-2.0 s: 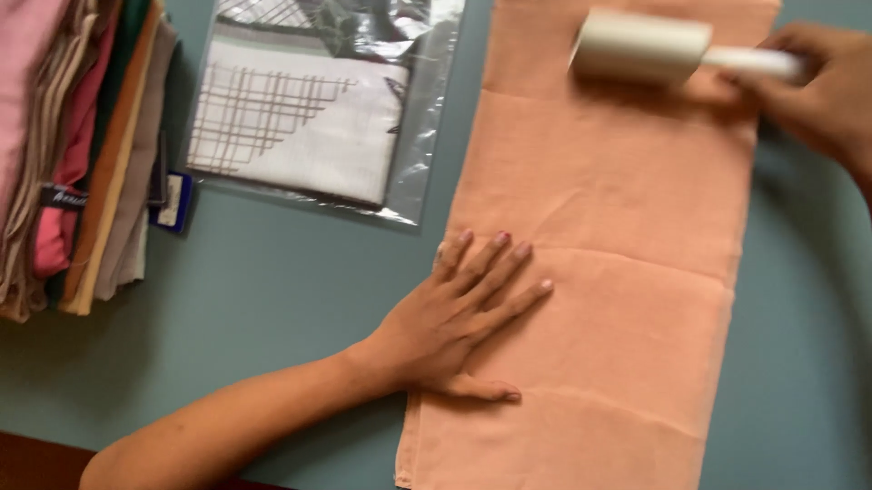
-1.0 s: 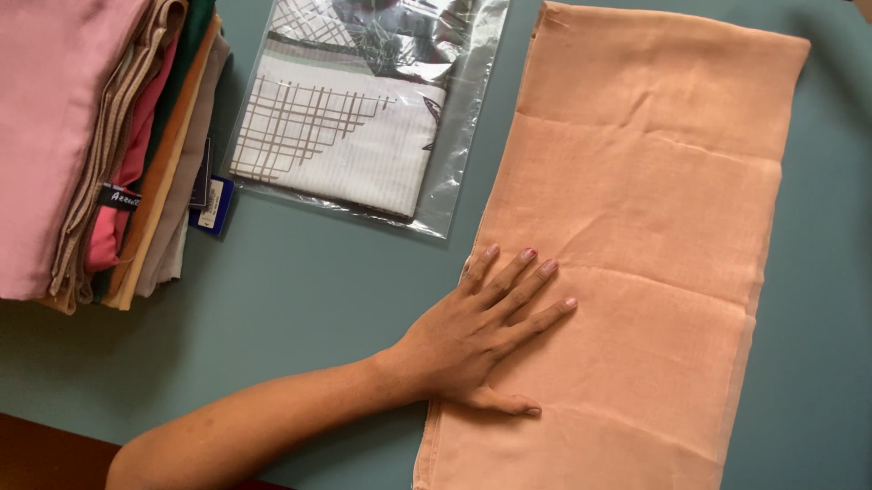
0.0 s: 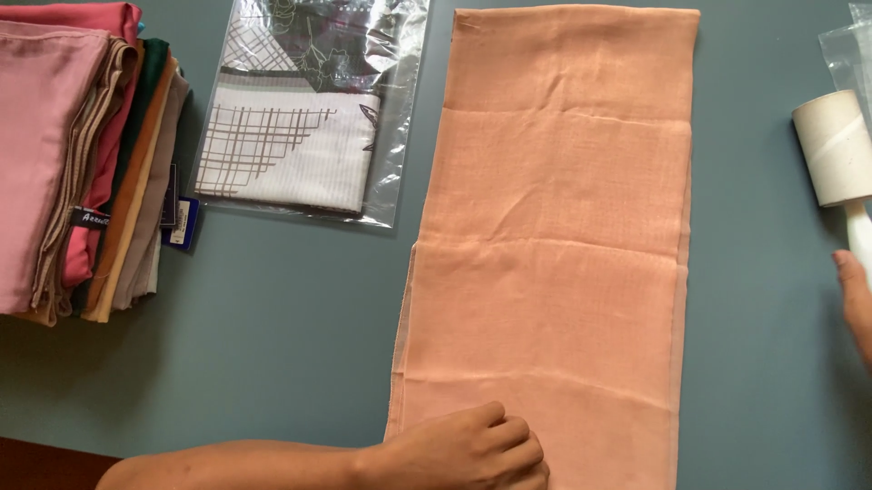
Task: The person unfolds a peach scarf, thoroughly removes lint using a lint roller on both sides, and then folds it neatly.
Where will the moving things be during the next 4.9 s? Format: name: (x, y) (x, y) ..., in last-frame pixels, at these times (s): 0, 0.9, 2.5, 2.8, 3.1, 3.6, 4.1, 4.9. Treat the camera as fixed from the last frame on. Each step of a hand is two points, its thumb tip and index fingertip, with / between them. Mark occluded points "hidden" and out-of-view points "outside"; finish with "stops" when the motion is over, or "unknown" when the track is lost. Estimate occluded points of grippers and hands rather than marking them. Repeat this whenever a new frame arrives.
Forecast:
peach scarf: (550, 245) (554, 249) (554, 241) (555, 243) (554, 245) (558, 283) (553, 348) (563, 244)
white lint roller: (843, 180) (809, 202) hidden hidden hidden hidden hidden hidden
left hand: (521, 449)/(535, 455) (514, 430)/(524, 437) (457, 412)/(491, 412) (461, 416)/(483, 422) (444, 413)/(488, 393) outside/(439, 443) unknown
right hand: (832, 266)/(828, 260) (660, 462)/(644, 451) (791, 239)/(791, 221) (589, 414)/(585, 367) (649, 441)/(645, 433) outside/(734, 484) outside (682, 178)/(686, 171)

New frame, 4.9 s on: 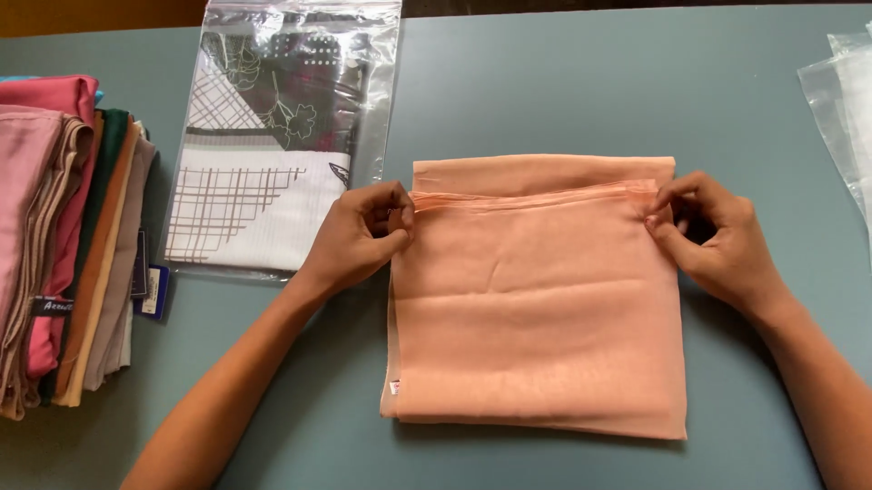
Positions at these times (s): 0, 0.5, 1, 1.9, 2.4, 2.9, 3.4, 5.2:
peach scarf: (537, 297) (546, 276) (544, 270) (544, 253) (543, 247) (543, 247) (543, 247) (556, 283)
left hand: (399, 232)/(403, 232) (395, 223)/(432, 220) (422, 195)/(435, 167) (446, 208)/(432, 146) (452, 201)/(435, 134) (462, 206)/(435, 131) (504, 285)/(509, 210) (526, 462)/(578, 363)
right hand: (658, 220)/(661, 213) (664, 191)/(644, 197) (665, 181)/(647, 177) (633, 192)/(644, 139) (628, 195)/(650, 132) (610, 220)/(653, 136) (578, 275)/(588, 174) unknown

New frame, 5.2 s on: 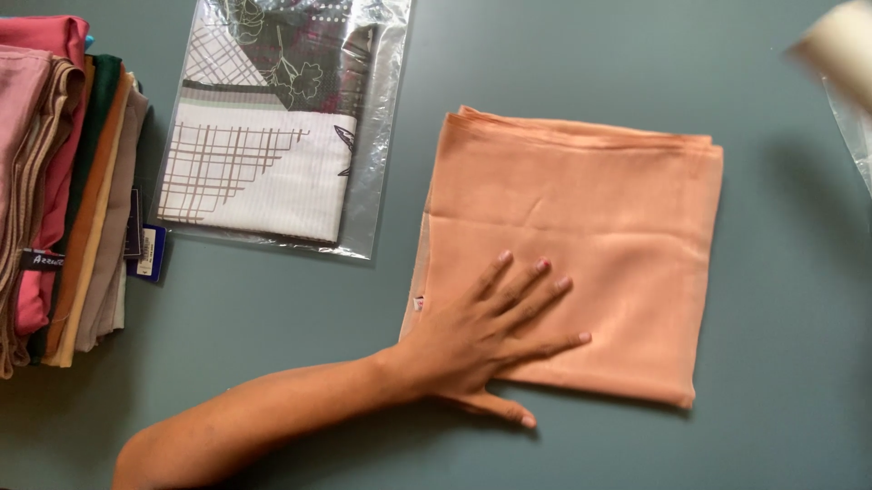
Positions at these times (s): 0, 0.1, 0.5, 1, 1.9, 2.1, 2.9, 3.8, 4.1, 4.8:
peach scarf: (565, 259) (577, 277) stops
white lint roller: hidden (764, 143) (605, 189) (579, 153) (536, 401) (508, 349) (626, 398) (696, 415) (734, 423) (535, 378)
left hand: (532, 433)/(588, 336) (532, 454)/(593, 357) (545, 489)/(611, 392) (549, 484)/(604, 382) (479, 209)/(483, 196) (477, 209)/(481, 196) (511, 274)/(497, 195) (510, 295)/(501, 193) (511, 296)/(500, 192) (510, 268)/(501, 190)

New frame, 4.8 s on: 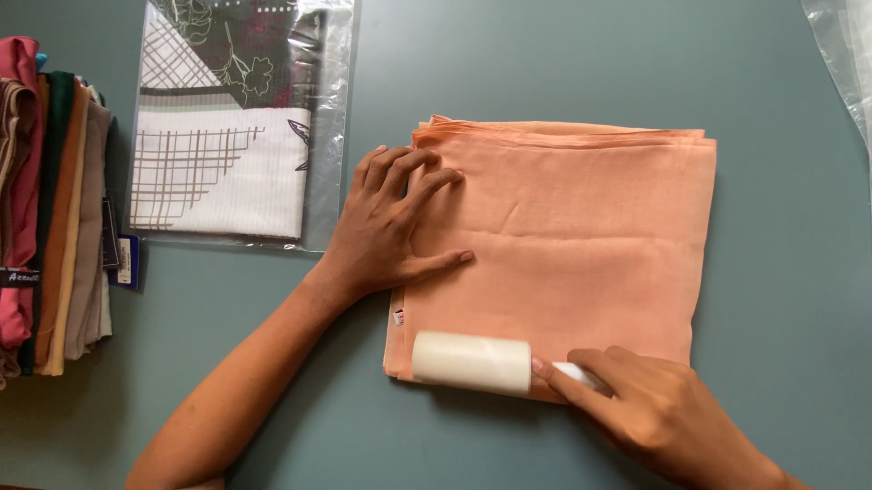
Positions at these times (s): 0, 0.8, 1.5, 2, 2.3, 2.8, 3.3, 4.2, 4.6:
white lint roller: (501, 366) (464, 383) (539, 360) (597, 394) (642, 376) (697, 402) (770, 191) (639, 197) (543, 101)
left hand: (472, 256)/(455, 176) (472, 256)/(455, 178) (473, 257)/(456, 177) (472, 258)/(455, 178) (472, 257)/(453, 179) (471, 257)/(452, 179) (470, 259)/(455, 164) (514, 394)/(502, 354) (509, 367)/(499, 338)
right hand: (575, 381)/(546, 359) (551, 400)/(507, 377) (613, 383)/(598, 359) (644, 367)/(689, 386) (685, 326)/(736, 353) (719, 343)/(785, 365) (807, 246)/(817, 220) (703, 209)/(697, 197) (585, 127)/(600, 118)

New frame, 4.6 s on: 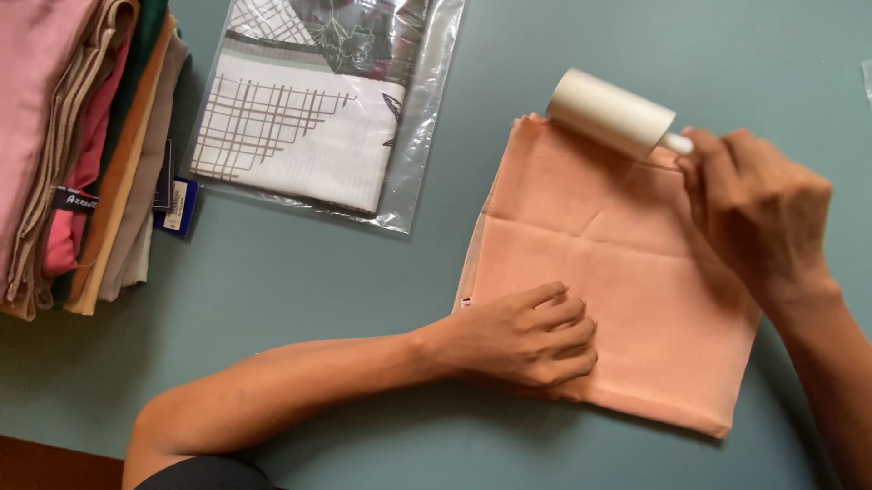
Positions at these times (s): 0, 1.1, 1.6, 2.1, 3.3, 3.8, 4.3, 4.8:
peach scarf: (616, 272) (616, 272) (610, 285) (571, 326) (575, 322) (578, 311) stops
left hand: (592, 373)/(576, 345) (571, 387)/(614, 308) (565, 406)/(605, 314) (522, 354)/(534, 267) (466, 251)/(451, 240) (455, 220)/(436, 222) (450, 236)/(467, 239) (460, 234)/(482, 228)

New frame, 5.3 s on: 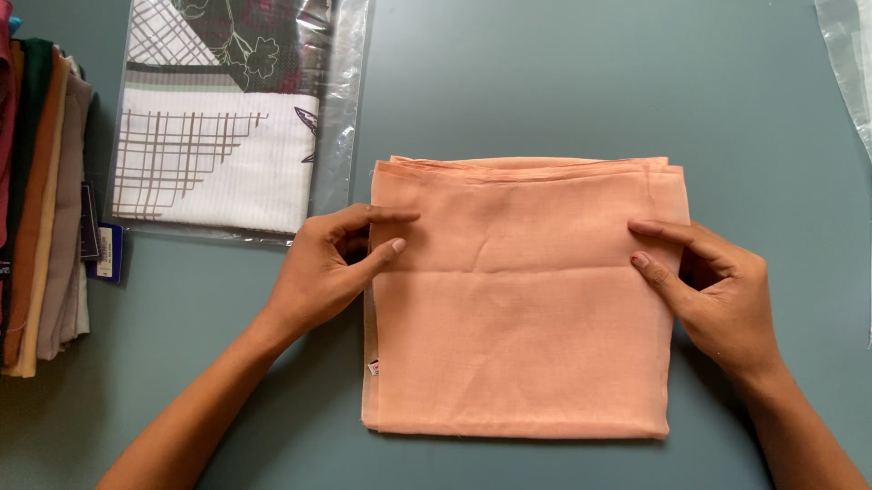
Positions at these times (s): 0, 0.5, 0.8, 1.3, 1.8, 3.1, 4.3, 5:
peach scarf: (522, 297) (523, 299) (523, 300) (521, 299) (522, 319) (521, 318) (525, 324) (529, 314)
left hand: (399, 244)/(417, 219) (405, 246)/(415, 224) (410, 257)/(415, 219) (403, 243)/(407, 219) (400, 246)/(402, 237) (468, 320)/(476, 228) (409, 255)/(413, 220) (566, 415)/(589, 355)
right hand: (637, 260)/(638, 228) (632, 265)/(642, 229) (632, 274)/(645, 230) (633, 263)/(642, 239) (667, 279)/(672, 271) (558, 336)/(588, 219) (648, 276)/(644, 239) (671, 280)/(676, 197)

